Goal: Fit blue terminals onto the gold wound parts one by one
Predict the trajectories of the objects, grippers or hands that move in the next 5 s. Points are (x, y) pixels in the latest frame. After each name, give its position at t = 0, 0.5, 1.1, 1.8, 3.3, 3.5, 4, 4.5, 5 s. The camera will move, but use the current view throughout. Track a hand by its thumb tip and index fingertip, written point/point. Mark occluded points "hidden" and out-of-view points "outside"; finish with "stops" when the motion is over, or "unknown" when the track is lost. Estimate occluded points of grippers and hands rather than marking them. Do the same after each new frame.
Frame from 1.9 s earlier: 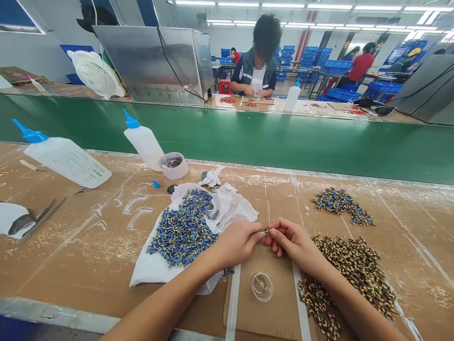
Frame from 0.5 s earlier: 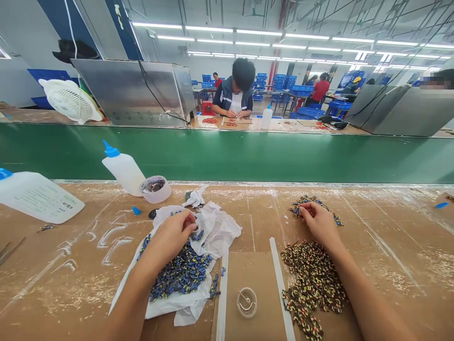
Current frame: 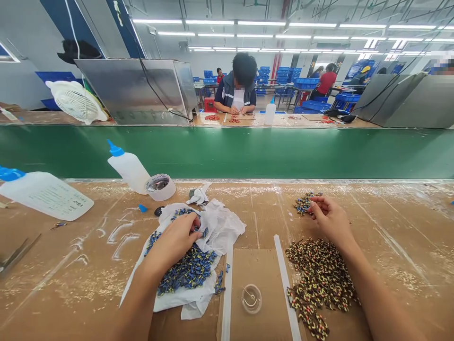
thin wooden glue stick: (250, 296) (250, 296) (250, 296) hidden hidden (258, 288) (263, 247) (262, 249) (261, 251)
left hand: (198, 232)/(198, 232) (208, 232)/(208, 232) (216, 224)/(216, 226) (249, 244)/(252, 245) (253, 250)/(254, 249) (255, 254)/(256, 251) (263, 260)/(260, 257) stops
right hand: (311, 204)/(310, 201) (301, 210)/(299, 210) (270, 248)/(267, 253) (248, 292)/(250, 295) (251, 294)/(255, 304) (258, 274)/(262, 283) (267, 241)/(269, 245) (264, 246)/(264, 250) (263, 249)/(264, 254)

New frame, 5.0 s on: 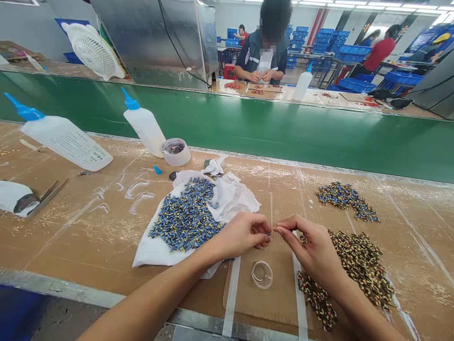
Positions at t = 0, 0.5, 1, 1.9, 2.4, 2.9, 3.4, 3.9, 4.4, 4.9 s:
thin wooden glue stick: (275, 230) (266, 277) (263, 269) stops
left hand: (274, 240)/(272, 239) (269, 237)/(273, 238) (268, 232)/(270, 233) (268, 231)/(268, 231) (267, 230)/(268, 230) (268, 231)/(268, 231) (270, 232)/(269, 231) (272, 230)/(269, 229) (268, 231)/(267, 232) (268, 229)/(269, 230)
right hand: (279, 229)/(278, 234) (273, 270)/(275, 277) (327, 199)/(324, 198) (326, 200)/(321, 199) (323, 205)/(319, 201) (324, 215)/(322, 218) (315, 226)/(310, 228) (309, 217)/(302, 216) (309, 215)/(305, 217) (294, 218)/(290, 217)

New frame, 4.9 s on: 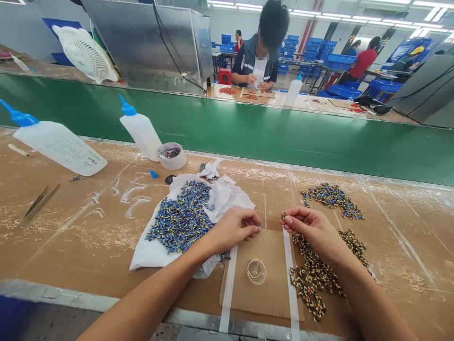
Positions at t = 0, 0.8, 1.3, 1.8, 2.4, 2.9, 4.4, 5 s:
gold wound part: (283, 217) (269, 221) (268, 223) (266, 223) (263, 230) (264, 225) stops
left hand: (261, 228)/(262, 229) (266, 229)/(269, 230) (264, 228)/(265, 233) (258, 224)/(260, 229) (254, 232)/(256, 237) stops
right hand: (285, 217)/(281, 217) (271, 223)/(269, 222) (271, 225)/(269, 226) (267, 226)/(267, 230) (264, 232)/(267, 240) (265, 227)/(266, 232) stops

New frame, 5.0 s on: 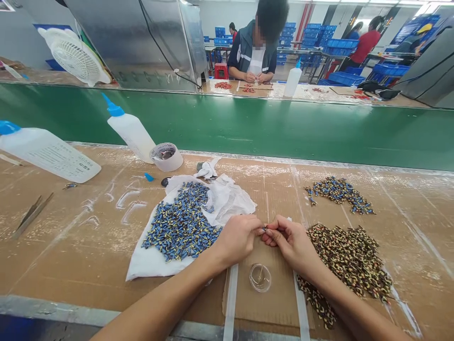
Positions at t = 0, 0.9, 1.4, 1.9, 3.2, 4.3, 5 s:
left hand: (260, 230)/(260, 239) (264, 226)/(259, 235) (261, 226)/(259, 237) (260, 230)/(259, 240) (206, 193)/(202, 196) (260, 226)/(262, 225) (265, 233)/(268, 233)
right hand: (267, 228)/(268, 237) (269, 222)/(269, 226) (267, 227)/(269, 233) (270, 231)/(272, 239) (330, 188)/(328, 185) (263, 266)/(262, 266) (263, 266)/(261, 279)

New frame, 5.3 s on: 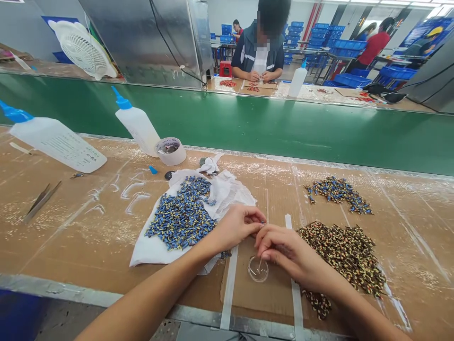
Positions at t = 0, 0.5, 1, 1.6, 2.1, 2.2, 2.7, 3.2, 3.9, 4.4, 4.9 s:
thin wooden glue stick: (260, 263) (277, 223) (274, 224) (271, 225) (266, 241) (264, 245) (257, 264) stops
small blue terminal: hidden (267, 228) (267, 228) (267, 230) hidden hidden hidden hidden hidden (263, 216) (263, 220)
gold wound part: hidden hidden hidden hidden hidden hidden hidden hidden (284, 207) (270, 213) (266, 218)
left hand: (264, 227)/(268, 226) (270, 235)/(270, 232) (271, 236)/(271, 234) (271, 236)/(270, 236) (266, 232)/(270, 235) (266, 232)/(270, 234) (268, 231)/(268, 231) (266, 230)/(267, 230) (257, 215)/(262, 215) (261, 219)/(261, 222) (261, 221)/(263, 227)
right hand: (263, 252)/(265, 262) (285, 218)/(282, 216) (280, 221)/(277, 220) (275, 225)/(274, 225) (263, 270)/(258, 277) (261, 272)/(253, 273) (315, 222)/(319, 227) (307, 219)/(305, 220) (287, 209)/(284, 209) (271, 217)/(271, 217) (268, 222)/(266, 224)

